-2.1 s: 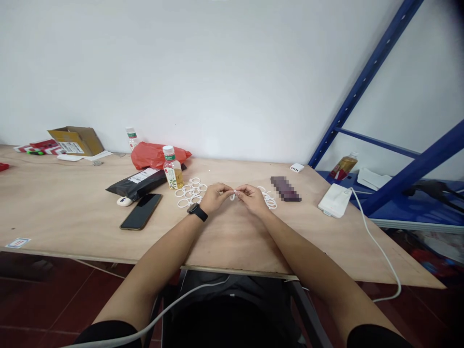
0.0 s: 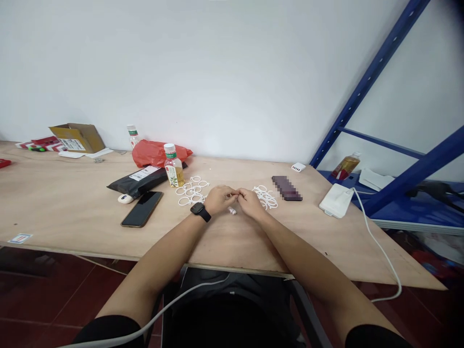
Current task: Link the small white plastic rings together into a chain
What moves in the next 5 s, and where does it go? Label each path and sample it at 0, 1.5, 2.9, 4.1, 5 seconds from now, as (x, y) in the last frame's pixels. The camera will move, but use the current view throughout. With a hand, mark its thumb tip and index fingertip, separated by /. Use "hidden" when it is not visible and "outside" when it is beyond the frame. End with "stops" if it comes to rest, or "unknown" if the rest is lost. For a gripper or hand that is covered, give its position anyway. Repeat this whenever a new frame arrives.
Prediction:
small white plastic ring: (235, 197) (242, 185) hidden hidden hidden
left hand: (237, 195)/(239, 196) (225, 188)/(226, 187) (237, 191)/(234, 188) (233, 193)/(238, 190) (228, 192)/(230, 189)
right hand: (240, 195)/(232, 195) (242, 188)/(239, 187) (238, 191)/(233, 189) (243, 188)/(241, 186) (231, 200)/(227, 191)

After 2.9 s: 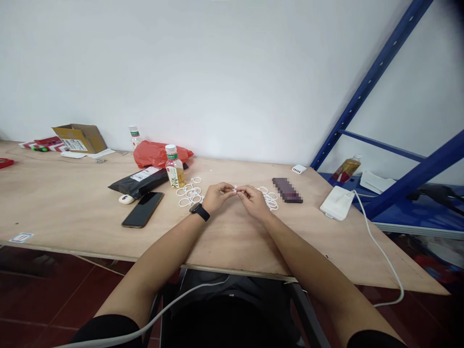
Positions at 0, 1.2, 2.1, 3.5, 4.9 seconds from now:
small white plastic ring: hidden hidden (231, 195) (233, 191) (243, 202)
left hand: (237, 192)/(235, 189) (234, 194)/(239, 191) (228, 193)/(230, 190) (235, 191)/(233, 190) (225, 208)/(225, 205)
right hand: (239, 192)/(234, 190) (243, 189)/(241, 187) (232, 201)/(227, 193) (237, 193)/(232, 190) (240, 195)/(240, 196)

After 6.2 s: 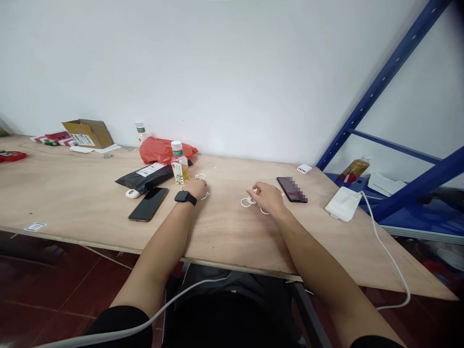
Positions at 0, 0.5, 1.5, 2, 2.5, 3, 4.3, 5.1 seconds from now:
small white plastic ring: hidden hidden (238, 191) (239, 194) (256, 191) hidden hidden hidden
small white plastic ring: hidden hidden hidden hidden hidden (241, 186) (241, 191) (248, 193)
left hand: (205, 189)/(205, 186) (211, 194)/(208, 190) (241, 189)/(240, 186) (241, 191)/(239, 192) (208, 187)/(206, 187) (235, 190)/(238, 191) (242, 189)/(241, 191) (225, 193)/(226, 193)
right hand: (249, 190)/(253, 191) (240, 204)/(240, 202) (240, 190)/(238, 187) (242, 191)/(239, 192) (257, 187)/(260, 191) (246, 185)/(241, 183) (242, 188)/(240, 188) (245, 192)/(243, 191)

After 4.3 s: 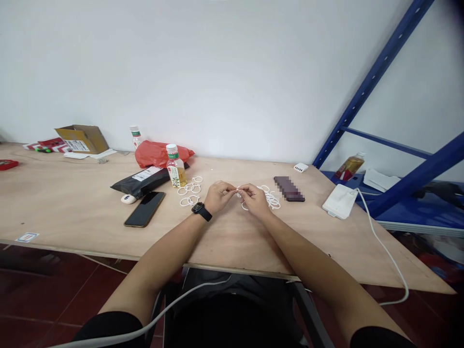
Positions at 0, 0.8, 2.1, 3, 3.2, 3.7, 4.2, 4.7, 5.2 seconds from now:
small white plastic ring: hidden hidden hidden hidden hidden hidden (216, 200) (228, 191) (231, 193)
left hand: (239, 191)/(237, 193) (222, 195)/(223, 195) (238, 190)/(238, 190) (236, 188)/(234, 189) (220, 186)/(218, 186) (210, 191)/(212, 192) (215, 198)/(211, 197) (228, 188)/(229, 187) (232, 189)/(230, 192)

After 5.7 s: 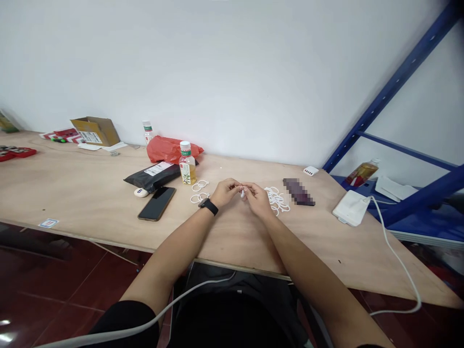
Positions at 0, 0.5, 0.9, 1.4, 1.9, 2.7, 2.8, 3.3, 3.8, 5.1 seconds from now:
small white plastic ring: (242, 192) (254, 198) hidden hidden hidden hidden hidden hidden hidden hidden
small white plastic ring: hidden hidden (240, 188) (244, 192) (250, 188) hidden hidden hidden hidden hidden
small white plastic ring: hidden hidden hidden hidden hidden (239, 190) (241, 190) (245, 193) (257, 191) hidden
left hand: (244, 187)/(243, 190) (214, 188)/(215, 186) (236, 191)/(241, 185) (246, 191)/(245, 188) (240, 188)/(240, 185) (237, 185)/(237, 187) (240, 187)/(240, 186) (246, 191)/(245, 192) (204, 198)/(203, 190) (244, 191)/(244, 189)
right hand: (245, 188)/(241, 185) (252, 191)/(249, 188) (244, 194)/(241, 188) (246, 190)/(243, 189) (252, 187)/(248, 185) (244, 192)/(240, 187) (245, 190)/(242, 187) (245, 190)/(245, 190) (259, 192)/(255, 189) (246, 190)/(242, 188)

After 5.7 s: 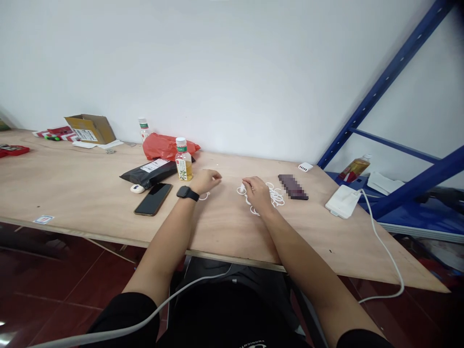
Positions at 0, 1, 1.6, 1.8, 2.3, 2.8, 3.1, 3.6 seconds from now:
pile of white plastic rings: (270, 196) (270, 196) (270, 196) (270, 196) (270, 196) (262, 199) (254, 190) (242, 181)
small white plastic ring: (204, 195) (238, 190) (238, 190) (239, 190) hidden hidden hidden hidden
left hand: (219, 180)/(221, 180) (237, 187)/(238, 189) (239, 186)/(238, 189) (240, 186)/(239, 189) (247, 207)/(246, 186) (249, 213)/(243, 184) (244, 204)/(235, 181) (243, 193)/(233, 176)
right hand: (245, 182)/(241, 182) (240, 187)/(237, 187) (240, 186)/(238, 188) (240, 186)/(239, 188) (258, 178)/(258, 181) (248, 192)/(251, 181) (240, 184)/(242, 171) (239, 189)/(243, 176)

